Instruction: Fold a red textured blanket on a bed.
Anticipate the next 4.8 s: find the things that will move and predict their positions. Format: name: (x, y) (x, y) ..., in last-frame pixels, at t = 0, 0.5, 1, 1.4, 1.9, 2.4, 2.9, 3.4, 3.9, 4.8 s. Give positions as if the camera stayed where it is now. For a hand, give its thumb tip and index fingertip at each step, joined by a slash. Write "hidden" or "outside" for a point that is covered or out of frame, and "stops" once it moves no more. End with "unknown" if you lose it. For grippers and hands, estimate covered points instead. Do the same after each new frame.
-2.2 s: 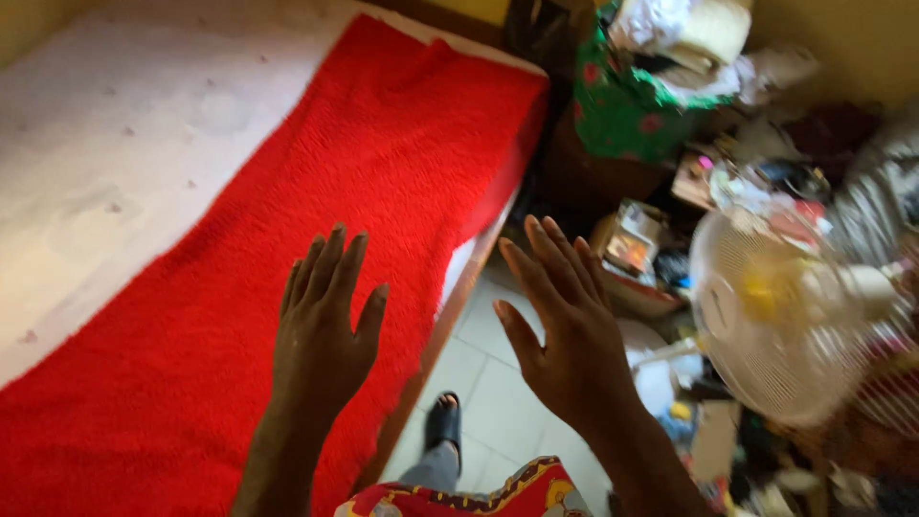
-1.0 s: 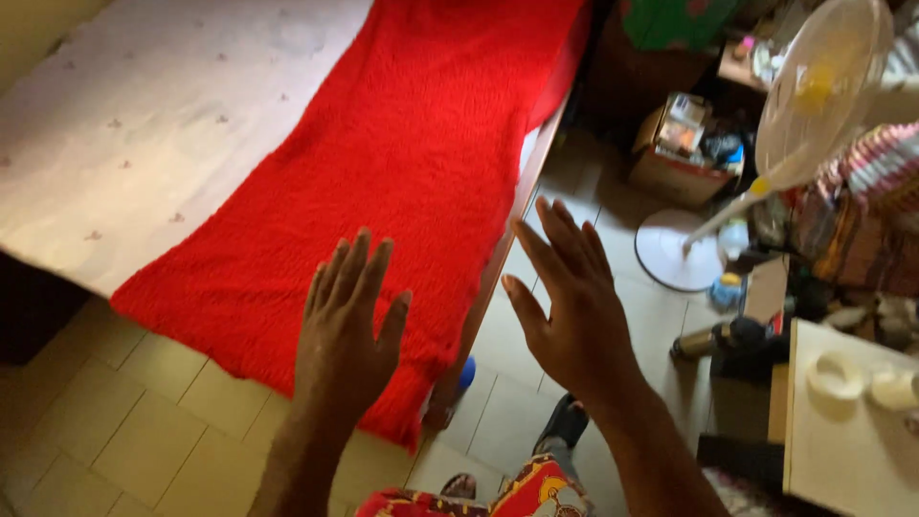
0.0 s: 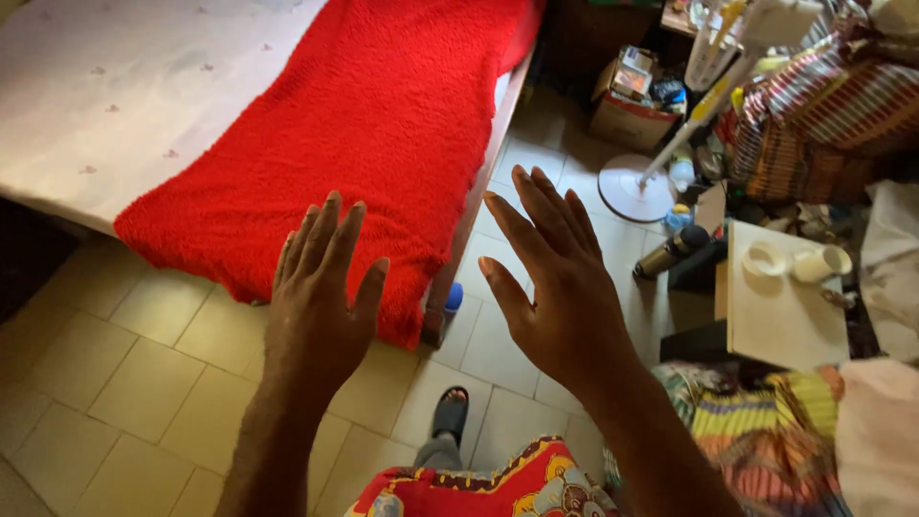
left hand: (383, 267)/(357, 203) (326, 395)/(285, 327) (68, 442)/(11, 375) outside outside outside outside outside (63, 28)/(64, 0) (288, 131)/(285, 127)
right hand: (485, 263)/(493, 195) (450, 387)/(452, 314) (151, 421)/(133, 343) outside outside outside outside outside (99, 34)/(109, 3) (286, 130)/(296, 115)

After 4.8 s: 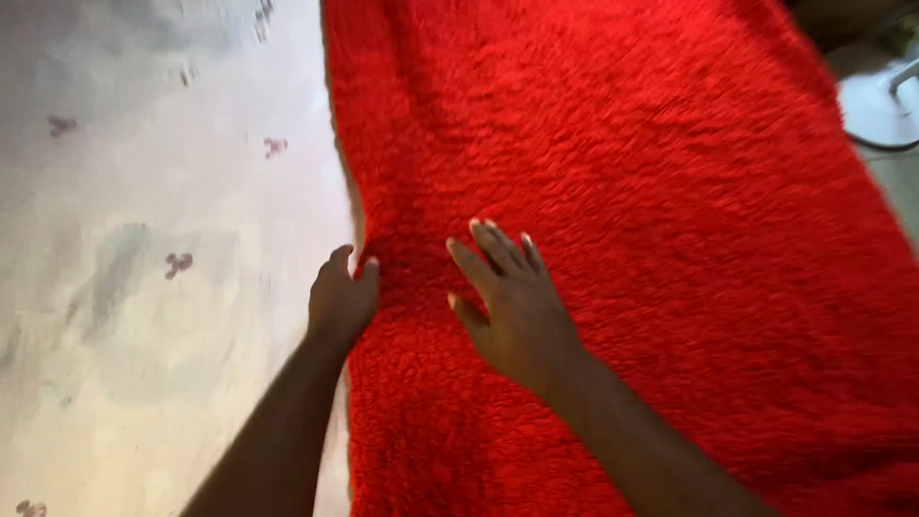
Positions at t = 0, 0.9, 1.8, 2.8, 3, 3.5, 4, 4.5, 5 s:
red textured blanket: (603, 194) (558, 227) (653, 194) stops
left hand: (374, 260)/(345, 246) (357, 254)/(330, 227) (438, 296)/(426, 258) (439, 347)/(417, 282) (416, 457)/(382, 356) unknown
right hand: (453, 303)/(453, 246) (417, 304)/(419, 254) (443, 295)/(443, 259) (500, 364)/(524, 295) (548, 455)/(605, 339) unknown

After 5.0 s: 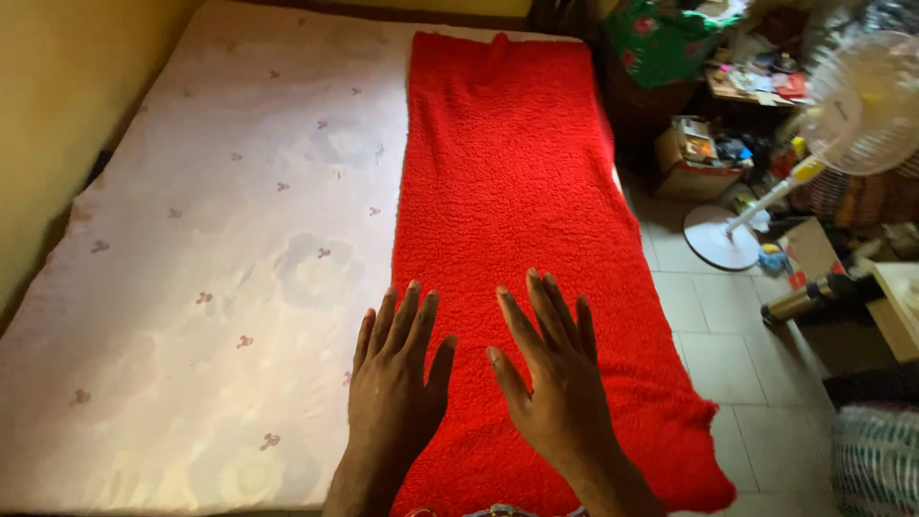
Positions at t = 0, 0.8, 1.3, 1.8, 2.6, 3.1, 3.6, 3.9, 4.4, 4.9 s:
left hand: (451, 343)/(429, 294) outside/(415, 465) outside outside outside outside outside outside outside outside
right hand: (490, 351)/(504, 290) outside/(504, 512) outside outside outside outside outside outside outside outside

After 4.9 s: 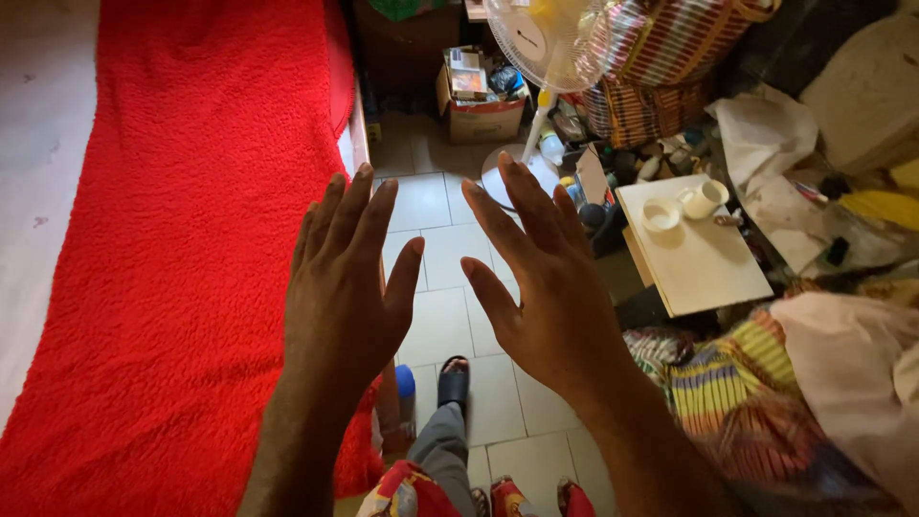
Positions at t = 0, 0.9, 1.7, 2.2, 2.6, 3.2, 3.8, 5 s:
red textured blanket: (201, 237) (201, 237) (201, 237) (201, 237) (201, 237) (201, 237) (201, 237) (238, 88)
left hand: (417, 246)/(388, 186) (375, 16)/outside outside outside outside outside outside (312, 98)/(294, 75)
right hand: (468, 265)/(470, 186) (405, 10)/outside outside outside outside outside outside (301, 64)/(305, 66)

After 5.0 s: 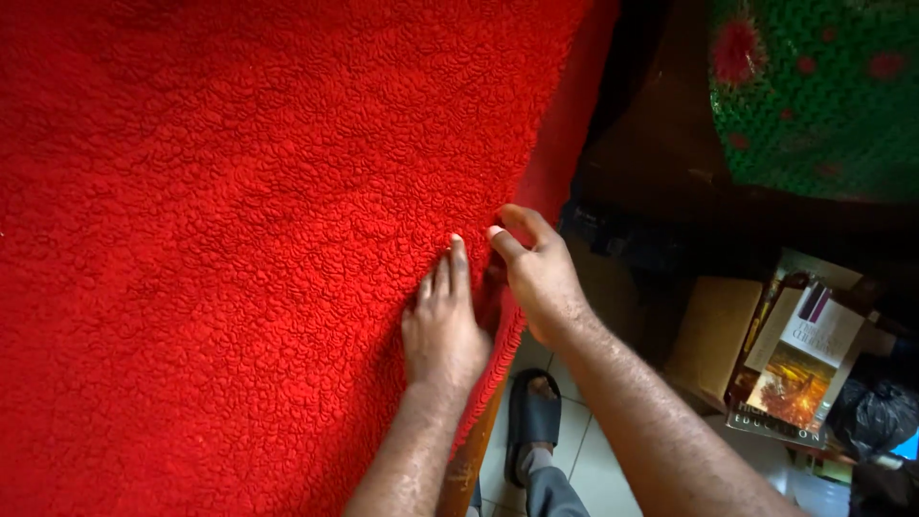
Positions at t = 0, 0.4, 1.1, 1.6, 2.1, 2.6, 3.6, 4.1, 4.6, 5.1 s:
red textured blanket: (251, 287) (302, 268) (355, 241) (351, 233) (342, 237) (351, 237) (379, 176) (348, 184) (357, 190) (327, 236)
left hand: (465, 325)/(453, 233) (462, 282)/(451, 267) (535, 284)/(533, 276) (546, 296)/(540, 286) (519, 245)/(503, 212) (510, 234)/(487, 190) (517, 160)/(497, 104) (514, 153)/(493, 103) (504, 159)/(484, 107) (486, 274)/(471, 222)
right hand: (487, 231)/(499, 207) (506, 231)/(494, 240) (576, 181)/(569, 161) (603, 206)/(600, 189) (575, 123)/(592, 126) (612, 148)/(621, 160) (595, 37)/(616, 9) (622, 57)/(645, 35) (529, 150)/(576, 107) (483, 235)/(479, 193)

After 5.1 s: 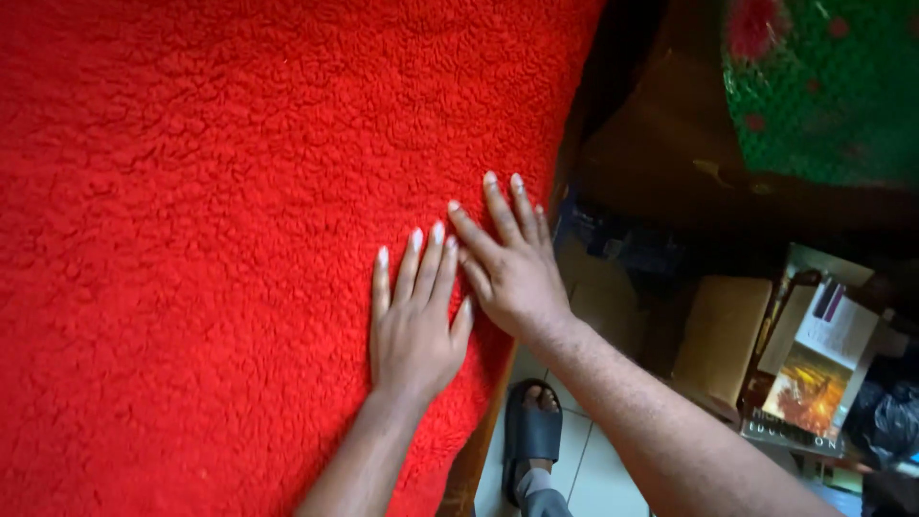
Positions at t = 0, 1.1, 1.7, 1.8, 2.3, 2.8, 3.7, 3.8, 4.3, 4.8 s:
red textured blanket: (258, 266) (258, 266) outside outside outside outside outside outside outside outside
left hand: (469, 304)/(449, 239) outside/(367, 501) (246, 501)/(233, 473) (238, 507)/(236, 474) outside/(259, 505) outside outside outside outside outside
right hand: (465, 254)/(458, 202) (387, 494)/(384, 432) (408, 491)/(416, 441) (398, 480)/(397, 441) (396, 409)/(395, 417) (475, 469)/(463, 452) (495, 481)/(475, 460) (482, 490)/(472, 466) outside outside

